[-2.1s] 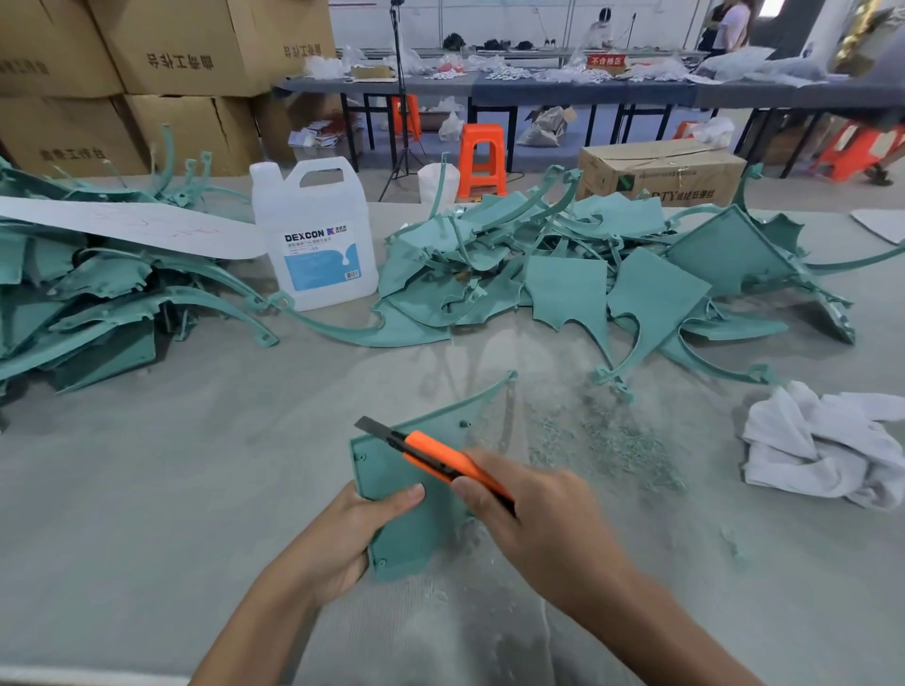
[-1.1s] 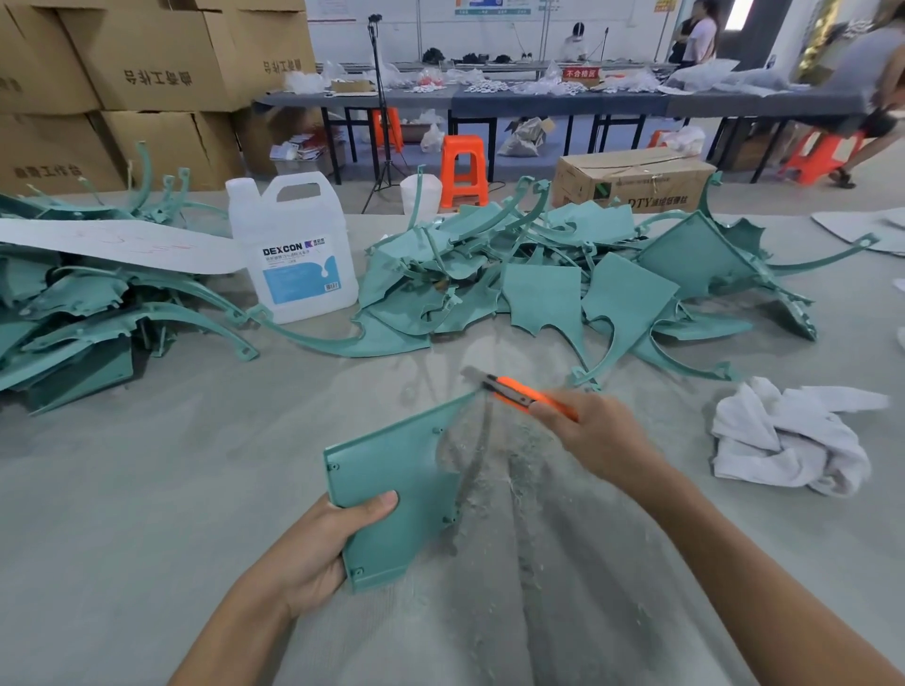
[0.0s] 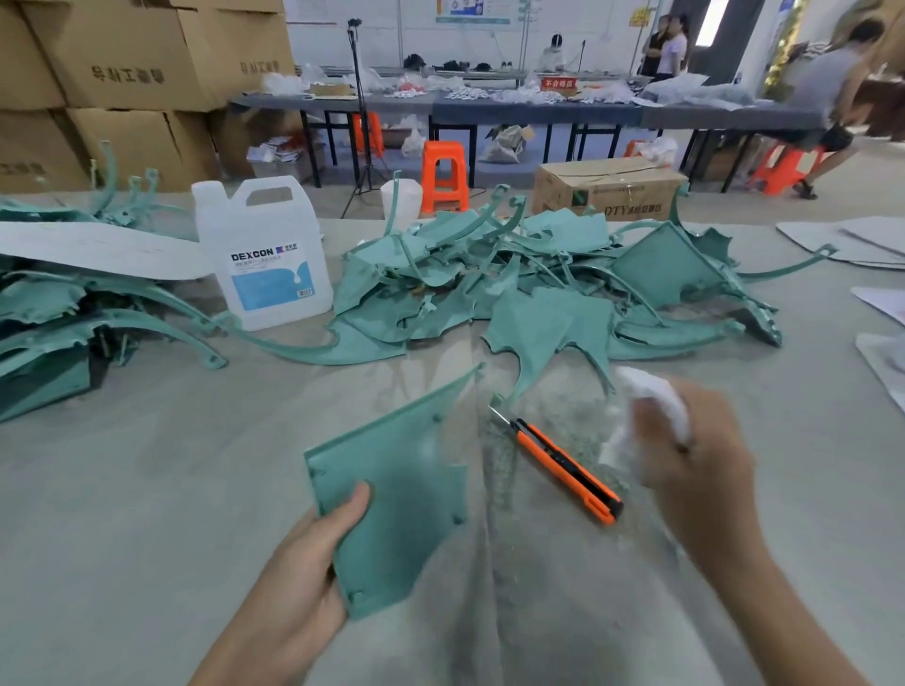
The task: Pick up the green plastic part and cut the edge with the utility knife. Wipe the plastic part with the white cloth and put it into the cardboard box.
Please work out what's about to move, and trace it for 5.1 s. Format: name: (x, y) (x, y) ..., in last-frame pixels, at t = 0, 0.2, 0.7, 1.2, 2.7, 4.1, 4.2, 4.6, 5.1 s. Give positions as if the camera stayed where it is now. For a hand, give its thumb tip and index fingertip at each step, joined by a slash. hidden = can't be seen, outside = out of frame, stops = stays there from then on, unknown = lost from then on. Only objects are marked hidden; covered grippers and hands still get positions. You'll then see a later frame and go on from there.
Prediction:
green plastic part with curved arm: (389, 495) (414, 417) (406, 413) (431, 433) (483, 595) hidden hidden hidden hidden
white cloth: (648, 410) (455, 459) (453, 423) (520, 457) (523, 292) hidden hidden hidden (752, 449)
left hand: (371, 494)/(405, 479) (424, 448)/(468, 471) (349, 439)/(438, 440) (419, 479)/(343, 396) (380, 590)/(404, 510) unknown
right hand: (648, 399)/(632, 380) (404, 521)/(398, 451) (414, 486)/(382, 446) (483, 429)/(462, 409) (540, 271)/(551, 303) unknown

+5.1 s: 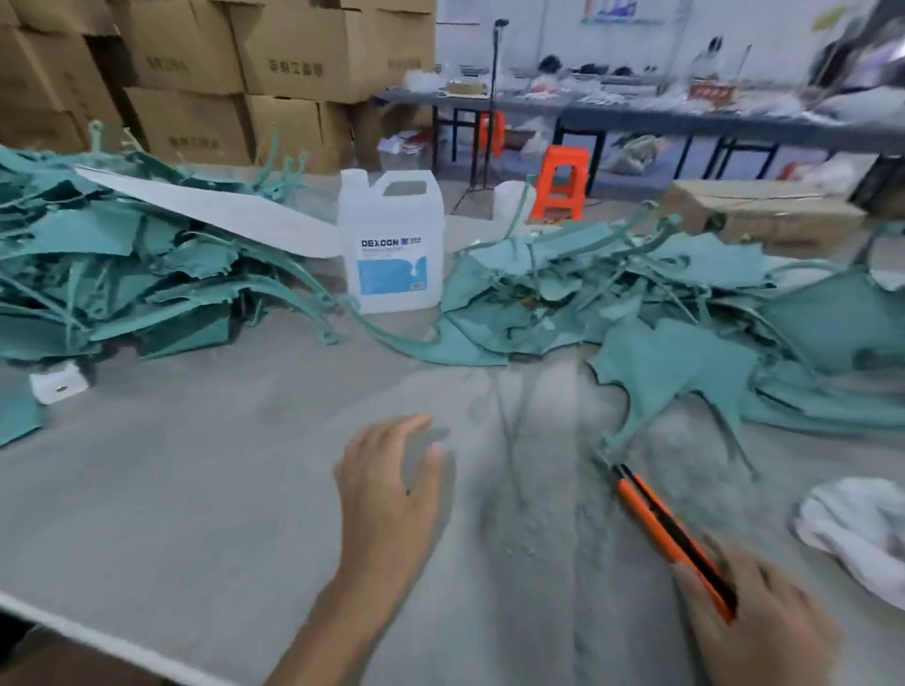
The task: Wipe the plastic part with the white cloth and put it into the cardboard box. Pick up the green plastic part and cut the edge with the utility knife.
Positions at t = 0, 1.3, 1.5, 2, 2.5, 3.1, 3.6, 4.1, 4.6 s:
orange utility knife: hidden (728, 526) (742, 526) (690, 548) (635, 519) (594, 482) (631, 467) (661, 490) (693, 485)
green plastic part with curved arm: (648, 365) (648, 365) (592, 550) (512, 462) (505, 456) (499, 437) (500, 427) (511, 515) (528, 511)

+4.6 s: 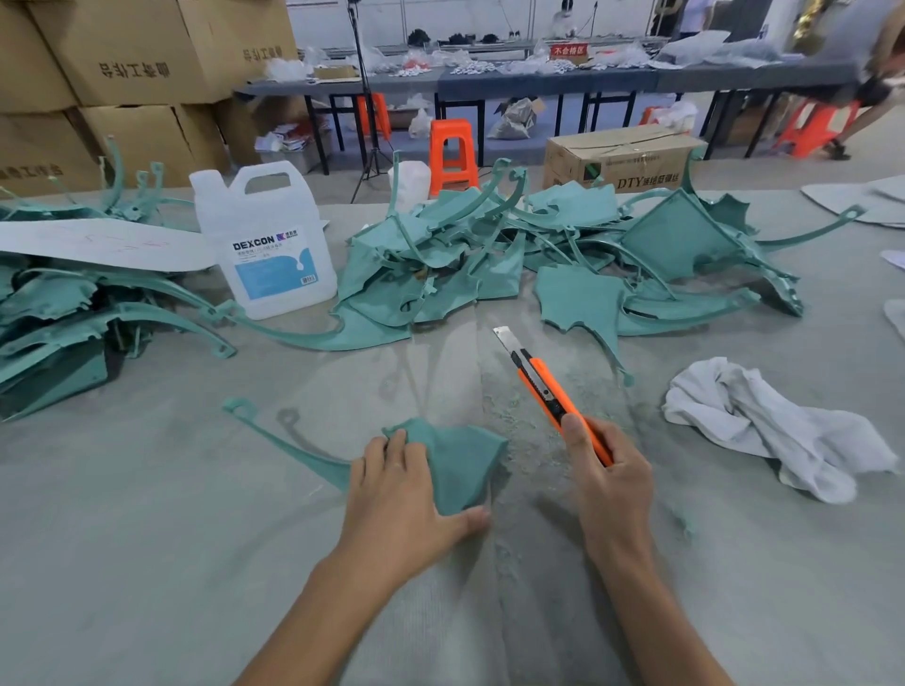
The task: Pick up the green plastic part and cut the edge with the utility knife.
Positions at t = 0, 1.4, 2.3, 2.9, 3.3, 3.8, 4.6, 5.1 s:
orange utility knife: (552, 395) (527, 481) (503, 451) (489, 438) (542, 427) (591, 423) (527, 476) (537, 460)
green plastic part with curved arm: (450, 464) (442, 418) (421, 427) (419, 441) (428, 442) (470, 477) (440, 440) (439, 443)
left hand: (495, 509)/(428, 461) (425, 453)/(449, 394) (415, 445)/(426, 421) (422, 456)/(433, 419) (432, 470)/(440, 429) (521, 509)/(452, 485) (456, 476)/(422, 417) (456, 478)/(421, 419)
right hand: (573, 416)/(565, 425) (547, 536)/(537, 521) (516, 482)/(532, 499) (503, 457)/(528, 473) (545, 456)/(553, 468) (598, 454)/(586, 468) (545, 496)/(546, 477) (552, 475)/(548, 460)

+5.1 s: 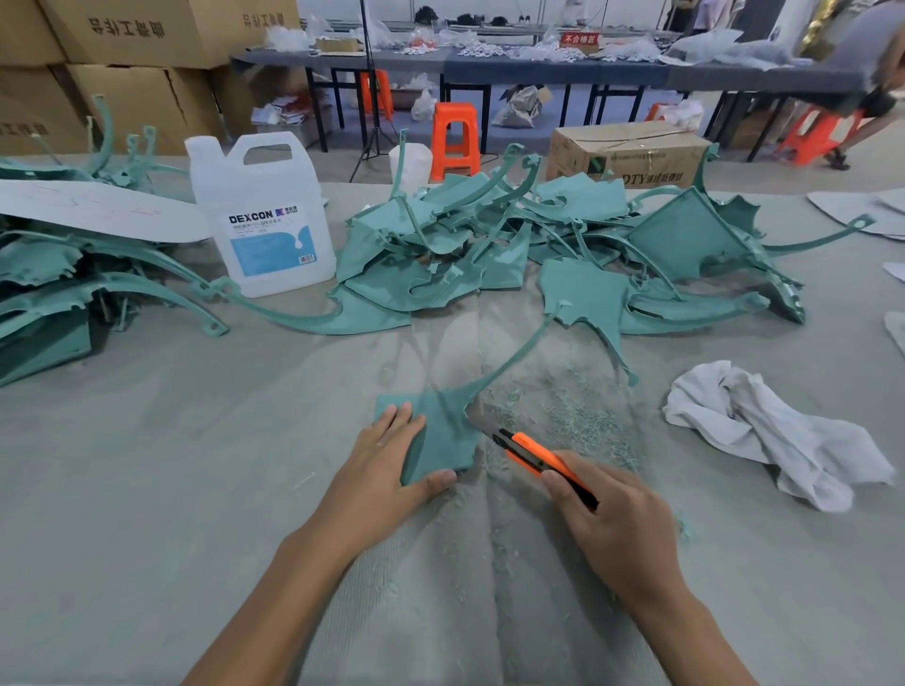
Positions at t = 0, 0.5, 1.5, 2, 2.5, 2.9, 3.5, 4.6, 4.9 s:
orange utility knife: (537, 457) (535, 460) (520, 476) (527, 480) (531, 468) (533, 466) (538, 463) (531, 459) (596, 372)
green plastic part with curved arm: (437, 434) (438, 433) (438, 437) (438, 434) (438, 435) (438, 443) (439, 442) (462, 462) (462, 462)
left hand: (454, 471)/(419, 408) (453, 472)/(420, 410) (449, 500)/(436, 431) (460, 486)/(435, 431) (467, 477)/(431, 435) (473, 475)/(427, 445) (473, 476)/(428, 443) (510, 484)/(444, 421) (511, 484)/(447, 426)
right hand: (553, 472)/(549, 457) (556, 476)/(551, 461) (543, 496)/(540, 480) (550, 499)/(546, 485) (555, 487)/(553, 473) (556, 488)/(553, 476) (557, 486)/(558, 474) (551, 479)/(551, 467) (615, 398)/(622, 386)

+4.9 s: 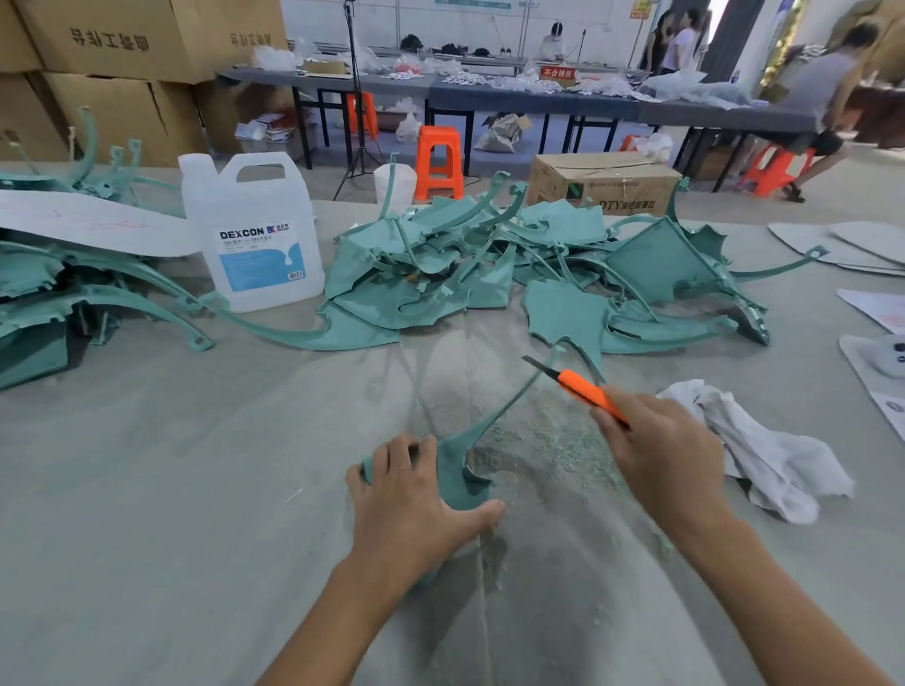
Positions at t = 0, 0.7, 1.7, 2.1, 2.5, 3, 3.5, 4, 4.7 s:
orange utility knife: (581, 389) (577, 386) (526, 450) (566, 396) (608, 352) (571, 359) (561, 404) (514, 456) (506, 458)
green plastic part with curved arm: (452, 478) (453, 477) (453, 476) (453, 475) (447, 483) (404, 508) (287, 514) (315, 420) (303, 430)
left hand: (501, 499)/(437, 442) (502, 497)/(434, 437) (503, 496)/(435, 439) (500, 497)/(434, 438) (493, 505)/(432, 449) (476, 529)/(456, 471) (469, 441)/(448, 427) (390, 436)/(392, 437) (387, 436)/(388, 443)
right hand: (599, 414)/(606, 403) (598, 408)/(604, 397) (543, 477)/(549, 461) (576, 414)/(574, 407) (570, 370)/(583, 387) (532, 396)/(544, 397) (521, 414)/(514, 418) (511, 489)/(524, 454) (507, 475)/(506, 447)

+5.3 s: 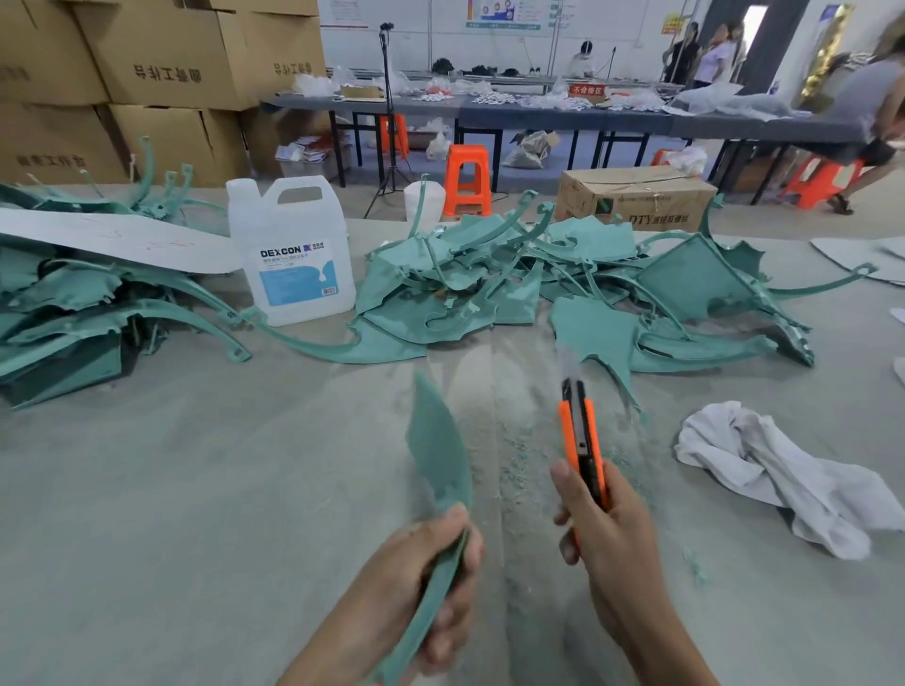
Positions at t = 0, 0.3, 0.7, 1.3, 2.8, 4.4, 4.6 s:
orange utility knife: (581, 438) (600, 409) (608, 428) (550, 469) (594, 430) (613, 486) (613, 486)
white cloth: (785, 475) (785, 475) (785, 475) (785, 475) (785, 475) (403, 511) (449, 433)
green plastic part with curved arm: (438, 453) (528, 588) (524, 532) (445, 486) (439, 510) hidden (402, 478)
left hand: (468, 515)/(476, 577) (497, 579)/(459, 645) (487, 523)/(493, 481) (440, 505)/(459, 448) (426, 537)/(428, 467) unknown
right hand: (560, 470)/(562, 488) (565, 448)/(542, 435) (551, 490)/(578, 502) (572, 504)/(574, 521) (601, 429)/(636, 461) (357, 545)/(332, 521) (435, 471)/(432, 460)

